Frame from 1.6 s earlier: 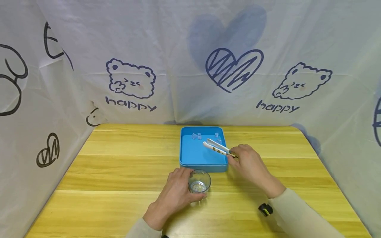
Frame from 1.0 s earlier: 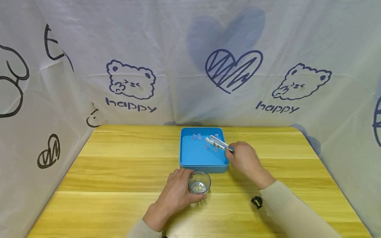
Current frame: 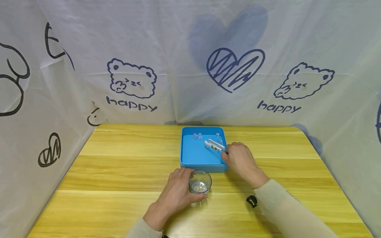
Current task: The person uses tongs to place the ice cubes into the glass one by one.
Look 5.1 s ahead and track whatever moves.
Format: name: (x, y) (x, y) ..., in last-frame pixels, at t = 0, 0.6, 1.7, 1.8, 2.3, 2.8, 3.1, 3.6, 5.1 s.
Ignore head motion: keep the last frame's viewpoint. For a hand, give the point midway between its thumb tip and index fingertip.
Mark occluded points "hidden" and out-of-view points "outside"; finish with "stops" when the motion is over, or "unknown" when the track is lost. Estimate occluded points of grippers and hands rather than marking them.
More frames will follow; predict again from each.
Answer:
white tongs with gold handle: (218, 147) (218, 149) (219, 148) (219, 148) (218, 153) (219, 165) (219, 175) (219, 179) (220, 173)
clear ice cube: (207, 145) (207, 145) (207, 143) (206, 143) (203, 145) (200, 157) (198, 169) (198, 174) hidden
right hand: (224, 153) (223, 154) (225, 154) (225, 154) (223, 156) (225, 168) (225, 177) (225, 181) (226, 176)

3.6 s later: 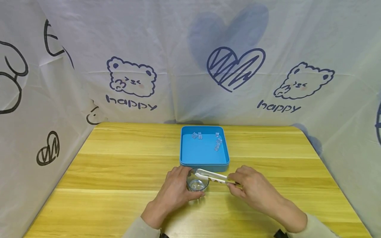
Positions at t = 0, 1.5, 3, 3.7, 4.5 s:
white tongs with gold handle: (218, 178) (220, 172) (223, 151) stops
right hand: (225, 180) (226, 175) (228, 160) stops

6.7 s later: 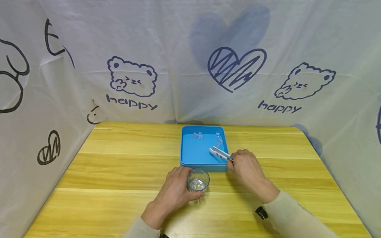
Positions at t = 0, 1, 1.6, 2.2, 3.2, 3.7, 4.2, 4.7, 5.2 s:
white tongs with gold handle: (223, 155) (224, 155) (226, 159) (223, 172) (221, 181) (221, 182) (221, 182) (221, 181) (222, 174)
clear ice cube: (212, 150) (211, 148) (210, 152) (203, 163) (201, 173) (201, 175) hidden hidden hidden
right hand: (229, 160) (231, 161) (231, 165) (230, 176) (228, 184) (228, 184) (227, 185) (227, 185) (229, 179)

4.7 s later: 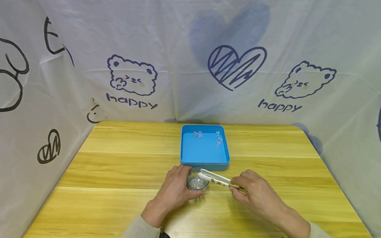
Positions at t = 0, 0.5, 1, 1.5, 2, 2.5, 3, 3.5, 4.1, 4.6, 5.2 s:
white tongs with gold handle: (221, 180) (222, 173) (226, 154) (226, 146) (225, 144) (224, 144) (223, 145) stops
right hand: (227, 183) (230, 177) (231, 160) (231, 151) (230, 151) (228, 153) stops

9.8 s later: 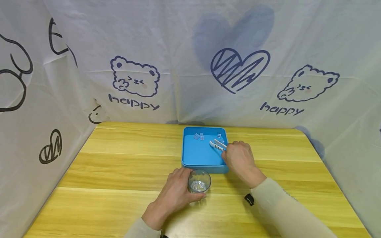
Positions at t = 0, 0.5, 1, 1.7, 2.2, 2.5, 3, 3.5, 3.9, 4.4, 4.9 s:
white tongs with gold handle: (220, 145) (221, 146) (221, 146) (225, 152) (225, 169) (222, 179) (220, 184) stops
clear ice cube: (213, 143) (213, 143) (212, 142) (211, 145) (206, 160) (202, 170) (200, 176) (200, 177) (200, 177) (200, 178) hidden
right hand: (225, 153) (227, 152) (227, 152) (232, 160) (231, 173) (229, 182) (227, 186) stops

